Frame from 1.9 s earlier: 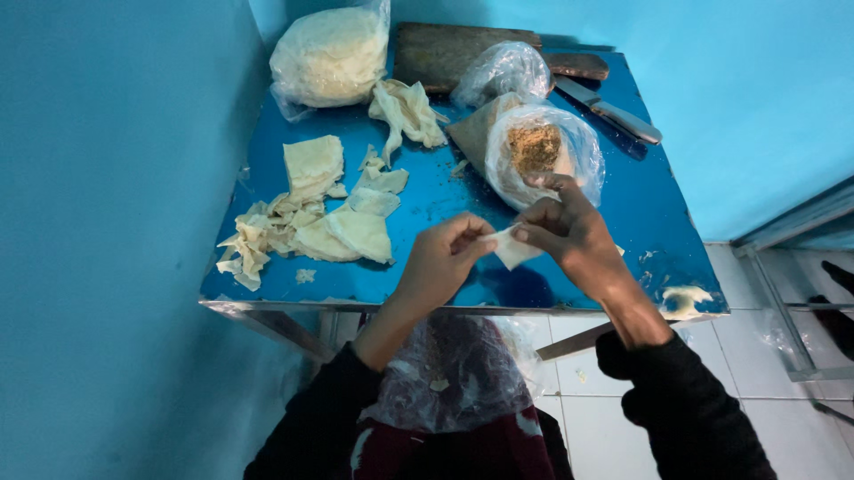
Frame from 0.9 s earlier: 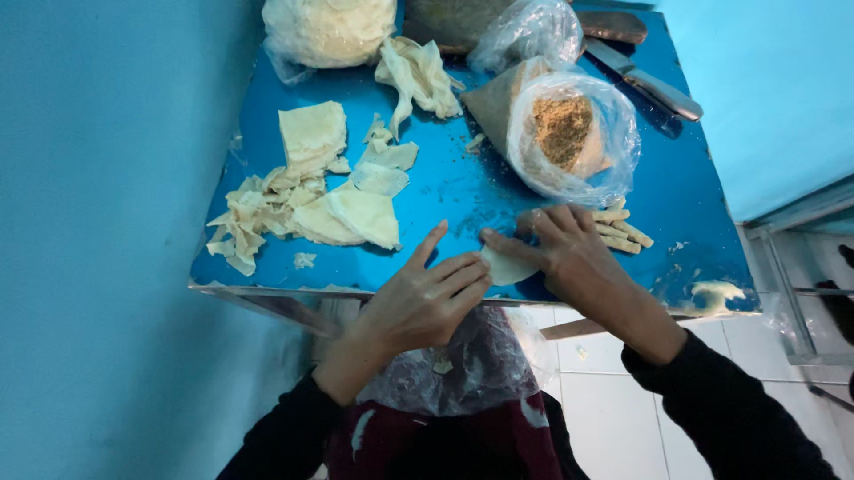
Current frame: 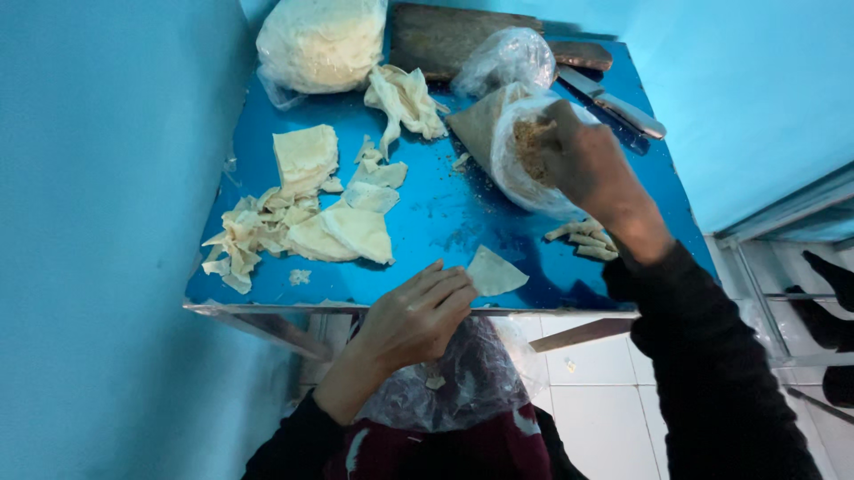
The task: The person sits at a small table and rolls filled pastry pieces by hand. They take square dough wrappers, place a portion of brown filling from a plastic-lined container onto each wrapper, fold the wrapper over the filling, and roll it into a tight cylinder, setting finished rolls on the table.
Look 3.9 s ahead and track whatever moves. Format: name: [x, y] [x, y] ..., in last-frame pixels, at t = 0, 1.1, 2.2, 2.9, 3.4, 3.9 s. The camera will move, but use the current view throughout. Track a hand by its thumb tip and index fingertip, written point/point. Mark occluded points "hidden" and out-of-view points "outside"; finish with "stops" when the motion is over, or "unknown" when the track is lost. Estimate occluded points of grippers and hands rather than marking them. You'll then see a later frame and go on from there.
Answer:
left hand: [466, 310]/[471, 292] [471, 288]/[461, 285] [489, 299]/[491, 291] [484, 301]/[491, 279] [483, 257]/[483, 255] [480, 274]/[483, 267]
right hand: [543, 154]/[550, 121] [513, 285]/[503, 249] [527, 290]/[520, 246] [521, 278]/[509, 245] [511, 272]/[494, 224] [512, 269]/[499, 232]

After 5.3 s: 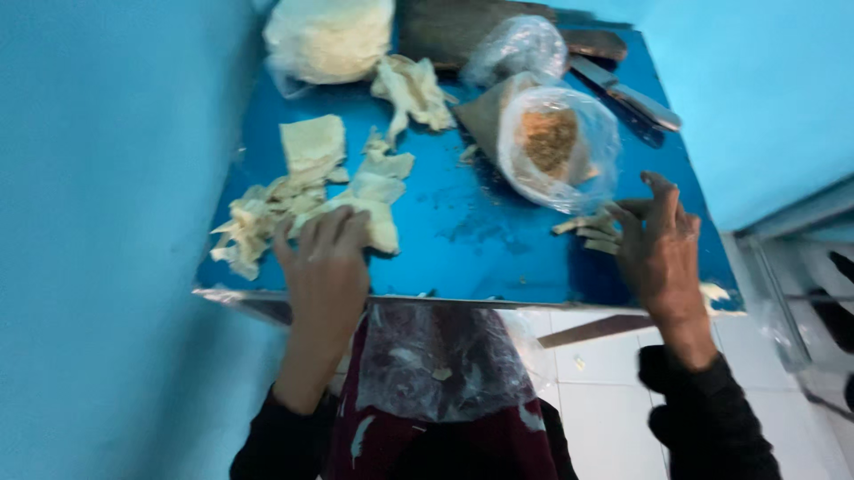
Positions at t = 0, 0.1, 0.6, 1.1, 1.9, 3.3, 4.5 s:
thin pale dough wrapper: hidden hidden [379, 195] [478, 269] [493, 274] [483, 272] [484, 267]
left hand: [356, 232]/[362, 215] [359, 230]/[360, 217] [352, 223]/[333, 200] [442, 273]/[443, 245] [467, 314]/[476, 285] [460, 305]/[467, 276] [458, 278]/[441, 273]
right hand: [623, 213]/[644, 178] [625, 209]/[627, 175] [401, 191]/[406, 156] [517, 311]/[512, 254] [718, 370]/[696, 321] [509, 287]/[477, 252] [489, 234]/[499, 206]

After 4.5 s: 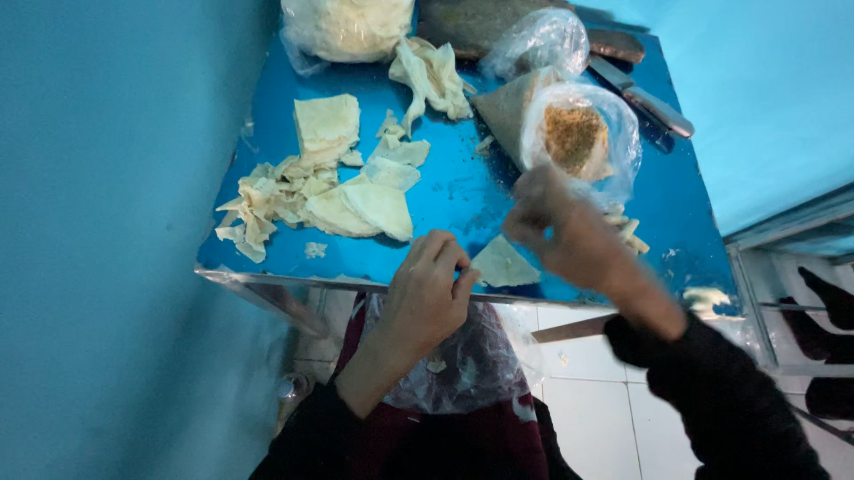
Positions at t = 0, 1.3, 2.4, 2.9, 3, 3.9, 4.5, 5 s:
thin pale dough wrapper: [504, 264] [509, 265] [502, 262] [506, 255] [507, 263] [576, 239] [624, 222] [624, 222]
left hand: [476, 274]/[460, 268] [499, 296]/[505, 279] [496, 260]/[496, 259] [491, 275]/[497, 264] [490, 282]/[496, 270] [380, 230]/[383, 192] [362, 211]/[347, 164] [360, 214]/[336, 167]
right hand: [510, 231]/[524, 204] [545, 282]/[538, 237] [522, 260]/[522, 220] [525, 261]/[530, 223] [530, 267]/[534, 226] [574, 235]/[598, 199] [396, 215]/[396, 156] [401, 197]/[409, 149]

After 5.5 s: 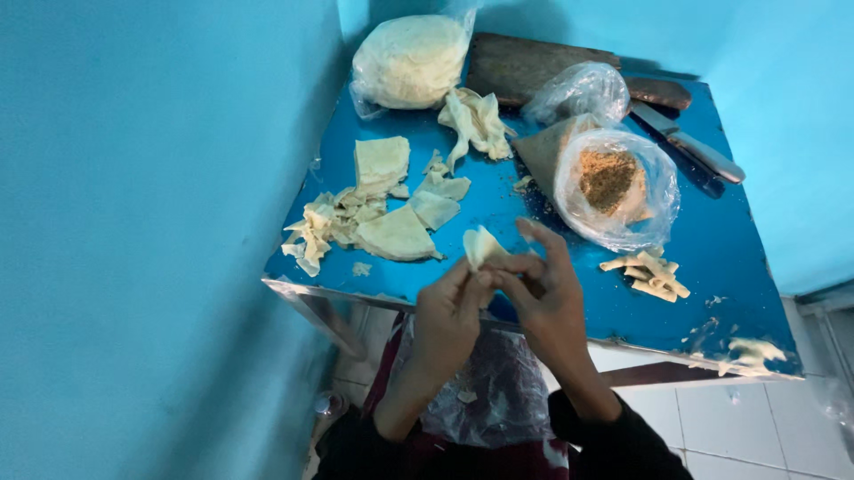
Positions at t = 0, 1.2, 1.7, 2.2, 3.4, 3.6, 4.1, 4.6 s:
thin pale dough wrapper: [483, 249] [525, 295] [535, 300] [541, 316] [555, 306] [550, 167] [552, 324] [589, 276]
thin pale dough wrapper: hidden hidden hidden [515, 308] [380, 231] stops
left hand: [484, 272]/[493, 255] [519, 319]/[535, 309] [528, 330]/[538, 319] [522, 326]/[529, 315] [460, 290]/[464, 272] [442, 299]/[445, 282] [559, 323]/[550, 268] [560, 275]/[563, 263]
right hand: [498, 276]/[521, 227] [539, 329]/[568, 297] [542, 333]/[586, 303] [556, 324]/[585, 295] [552, 264]/[572, 233] [558, 170]/[585, 132] [564, 310]/[557, 262] [596, 294]/[627, 240]

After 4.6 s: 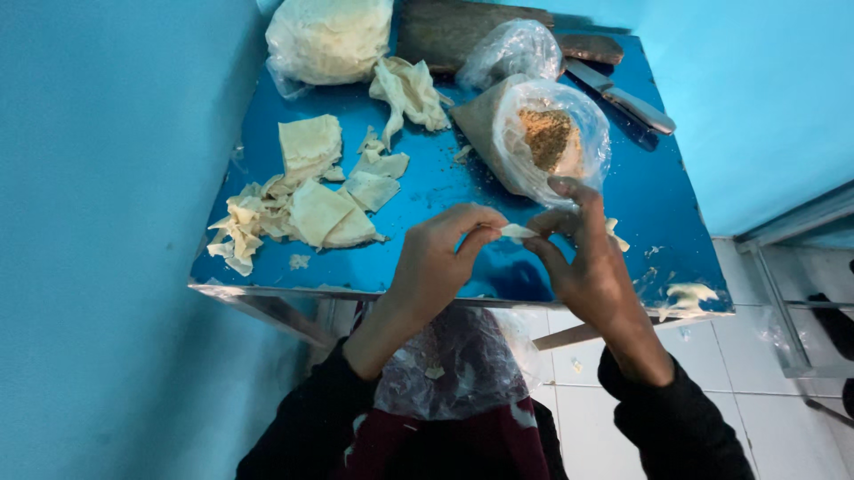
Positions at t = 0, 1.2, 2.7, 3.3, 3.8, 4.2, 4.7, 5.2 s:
thin pale dough wrapper: [518, 232] [477, 265] [470, 265] [470, 269] [480, 273] [479, 269] [476, 260] [476, 255]
left hand: [492, 234]/[495, 222] [452, 304]/[461, 281] [447, 281]/[430, 270] [447, 281]/[435, 277] [460, 280]/[453, 276] [470, 301]/[473, 283] [464, 280]/[467, 271] [462, 291]/[465, 279]
right hand: [531, 250]/[553, 193] [515, 256]/[474, 239] [538, 152]/[552, 125] [500, 278]/[485, 256] [517, 272]/[508, 245] [518, 281]/[500, 245] [482, 282]/[472, 241] [495, 280]/[486, 245]

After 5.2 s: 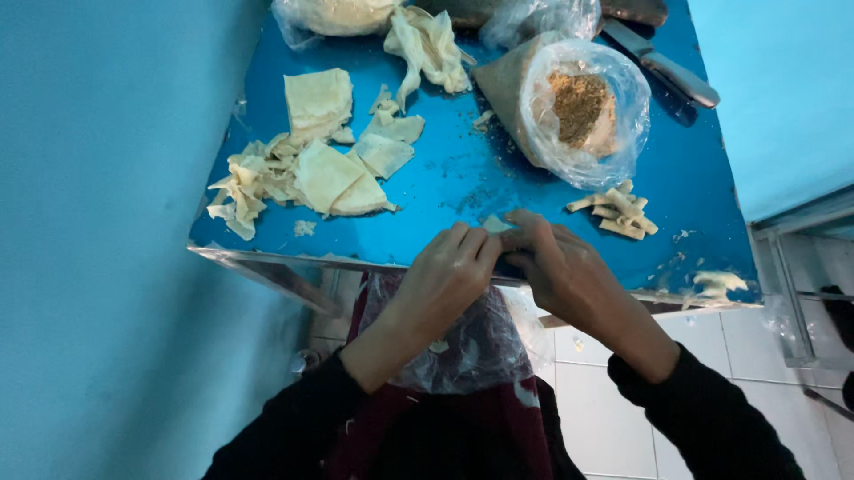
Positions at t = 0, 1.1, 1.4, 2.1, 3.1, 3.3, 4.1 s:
thin pale dough wrapper: [498, 229] [496, 250] [488, 230] hidden hidden hidden hidden
thin pale dough wrapper: [327, 176] [327, 176] [327, 176] [330, 163] [430, 193] [472, 213] [488, 105]
left hand: [479, 267]/[483, 255] [470, 288]/[474, 254] [496, 267]/[470, 203] [316, 174]/[314, 164] [420, 217]/[424, 214] [467, 239]/[471, 230] [402, 257]/[402, 242]
right hand: [516, 257]/[511, 219] [519, 267]/[514, 240] [536, 267]/[503, 212] [553, 219]/[560, 175] [456, 228]/[479, 178] [490, 236]/[525, 197] [512, 139]/[502, 111]

